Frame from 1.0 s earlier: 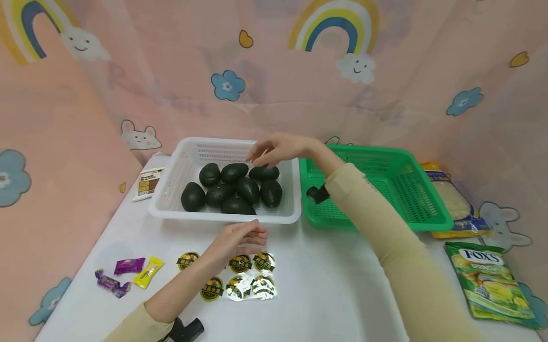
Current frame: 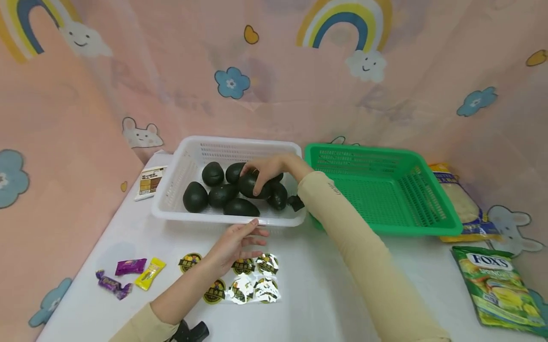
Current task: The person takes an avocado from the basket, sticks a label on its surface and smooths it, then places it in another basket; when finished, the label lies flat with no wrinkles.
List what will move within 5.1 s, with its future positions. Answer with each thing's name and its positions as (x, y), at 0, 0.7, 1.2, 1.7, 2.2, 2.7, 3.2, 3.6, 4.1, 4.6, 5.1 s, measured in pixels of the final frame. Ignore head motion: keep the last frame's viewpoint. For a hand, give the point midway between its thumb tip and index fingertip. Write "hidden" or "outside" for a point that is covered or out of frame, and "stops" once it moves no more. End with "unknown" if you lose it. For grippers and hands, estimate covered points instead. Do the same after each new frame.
dark green avocado: (254, 186) (323, 258) (319, 261) (316, 265) (314, 262) stops
glossy sticker sheet: (229, 278) (229, 278) (229, 278) (229, 278) (229, 278) (229, 278) (226, 281) (231, 287) (230, 297) (227, 287) (227, 287)
round black and gold label: (267, 263) (267, 263) (267, 263) (267, 263) (267, 263) (267, 263) (267, 263) (272, 270) (275, 280) (299, 266) (309, 256)
round black and gold label: (243, 265) (243, 265) (243, 265) (243, 265) (243, 265) (243, 265) (243, 265) (245, 273) (245, 281) (244, 278) (243, 275)
round black and gold label: hidden hidden hidden hidden hidden hidden hidden hidden (217, 283) (219, 272) (219, 272)
round black and gold label: (190, 262) (190, 262) (190, 262) (190, 262) (190, 262) (190, 262) (190, 262) (189, 269) (190, 286) (191, 268) (191, 268)
left hand: (264, 228) (265, 227) (264, 226) (264, 225) (264, 225) (265, 225) (258, 273) (266, 271) (263, 269) (289, 260) (303, 258)
right hand: (248, 185) (318, 259) (314, 263) (310, 266) (308, 265) (306, 261) (294, 259) (277, 266) (278, 271) (299, 253) (323, 257)

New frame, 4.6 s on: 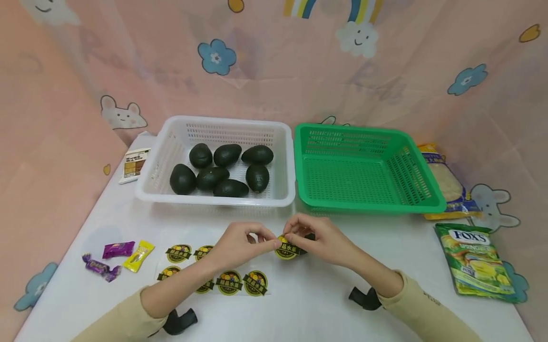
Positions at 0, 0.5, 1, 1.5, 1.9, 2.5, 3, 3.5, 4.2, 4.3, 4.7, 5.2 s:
dark green avocado: (301, 242) (301, 242) (301, 242) (303, 238) (307, 245) (331, 174) (320, 183) stops
dark green avocado: (230, 188) (230, 188) (230, 188) (230, 188) (230, 188) (230, 188) (230, 188) (230, 191) (293, 223) (305, 242) (307, 245) (306, 237)
round black and gold label: (287, 248) (298, 238) (294, 242) (293, 236) (295, 239) hidden hidden (337, 194) hidden hidden hidden hidden
left hand: (277, 243) (291, 240) (290, 236) (300, 237) (304, 240) (327, 194) (254, 211) (254, 210) (254, 209) (255, 209) (254, 208) (243, 237)
right hand: (287, 235) (311, 239) (300, 231) (299, 230) (323, 212) (322, 212) (253, 170) (227, 194) (287, 226) (298, 245) (301, 248) (301, 238)

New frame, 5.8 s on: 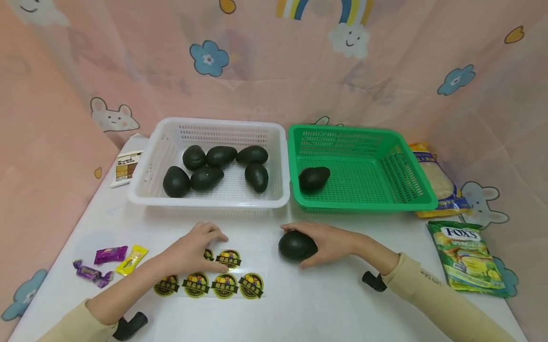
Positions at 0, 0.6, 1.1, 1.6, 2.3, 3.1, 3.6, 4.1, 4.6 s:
dark green avocado: (298, 246) (298, 242) (298, 242) (298, 242) (299, 241) (298, 247) (330, 186) (343, 188) (343, 188)
round black and gold label: (229, 258) (239, 259) (238, 262) (265, 250) (295, 242) (293, 248) (333, 184) (344, 184) (344, 184)
left hand: (229, 256) (238, 257) (237, 252) (253, 246) (289, 244) (298, 248) (336, 182) (267, 223) (247, 210)
right hand: (292, 247) (254, 256) (241, 258) (271, 245) (313, 244) (309, 228) (315, 213) (282, 218) (250, 171)

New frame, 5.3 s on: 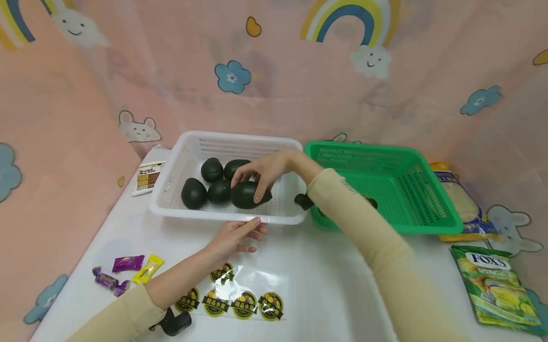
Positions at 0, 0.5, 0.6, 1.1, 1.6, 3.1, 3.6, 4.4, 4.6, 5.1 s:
dark green avocado: (250, 195) (325, 264) (322, 263) (318, 260) (318, 260) (318, 250) (316, 248) (314, 245) (314, 246) (311, 257)
glossy sticker sheet: (232, 290) (232, 290) (232, 290) (232, 290) (233, 289) (244, 284) (253, 275) stops
round black and gold label: (222, 274) (222, 274) (222, 274) (222, 274) (222, 274) (248, 278) (292, 262) (314, 245) (313, 247) (305, 256)
round black and gold label: (199, 269) (199, 269) (199, 269) (199, 269) (199, 269) (214, 281) (220, 261) stops
left hand: (263, 224) (265, 224) (265, 223) (260, 236) (225, 276) (240, 270) (282, 258) (303, 247) (305, 240) (314, 258)
right hand: (246, 197) (322, 266) (320, 266) (314, 265) (313, 262) (259, 273) (298, 253) (324, 247) (325, 249) (319, 236)

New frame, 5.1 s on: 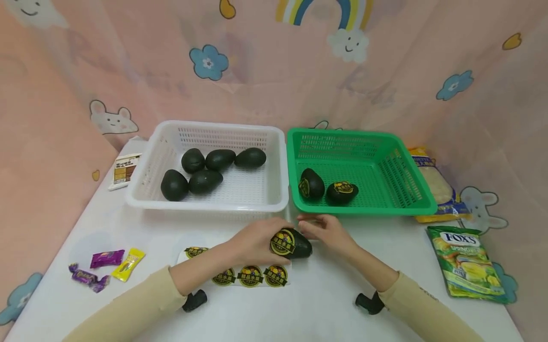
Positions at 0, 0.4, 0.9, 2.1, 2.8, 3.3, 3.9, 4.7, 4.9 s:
dark green avocado: (291, 244) (331, 188) (335, 199) stops
dark green avocado: (205, 181) (205, 181) (205, 181) (238, 177) (314, 248) (314, 245) stops
glossy sticker sheet: (235, 265) (235, 265) (235, 265) (235, 265) (235, 265) (235, 265) (237, 268) (245, 271) (245, 271)
round black and gold label: (283, 242) (330, 185) (330, 197) stops
left hand: (295, 245) (331, 187) (264, 230) (234, 216) (232, 212) (232, 213) (203, 258) (219, 247) (219, 247)
right hand: (301, 223) (311, 214) (273, 225) (237, 182) (308, 249) (307, 246) (254, 253) (215, 258) (216, 256)

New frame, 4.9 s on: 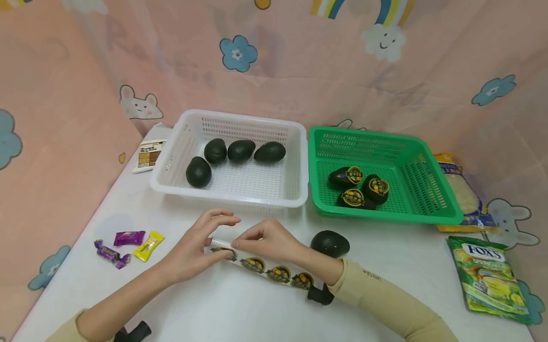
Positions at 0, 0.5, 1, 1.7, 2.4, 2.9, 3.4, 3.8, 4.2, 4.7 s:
dark green avocado: (330, 244) (330, 244) (330, 244) (331, 245) (324, 250) (333, 189) stops
dark green avocado: (270, 153) (270, 153) (270, 153) (270, 153) (270, 153) (270, 153) (270, 153) (270, 153) (265, 165) (257, 181)
round black and gold label: hidden (265, 213) (290, 235) (330, 246) (320, 247) (326, 216) (333, 184) stops
left hand: (237, 239) (225, 247) (284, 235) (321, 247) (325, 250) (342, 186) (269, 218) (256, 210) stops
right hand: (234, 247) (273, 214) (301, 241) (345, 247) (334, 229) (336, 219) (296, 216) (262, 144) (246, 166) (246, 180)

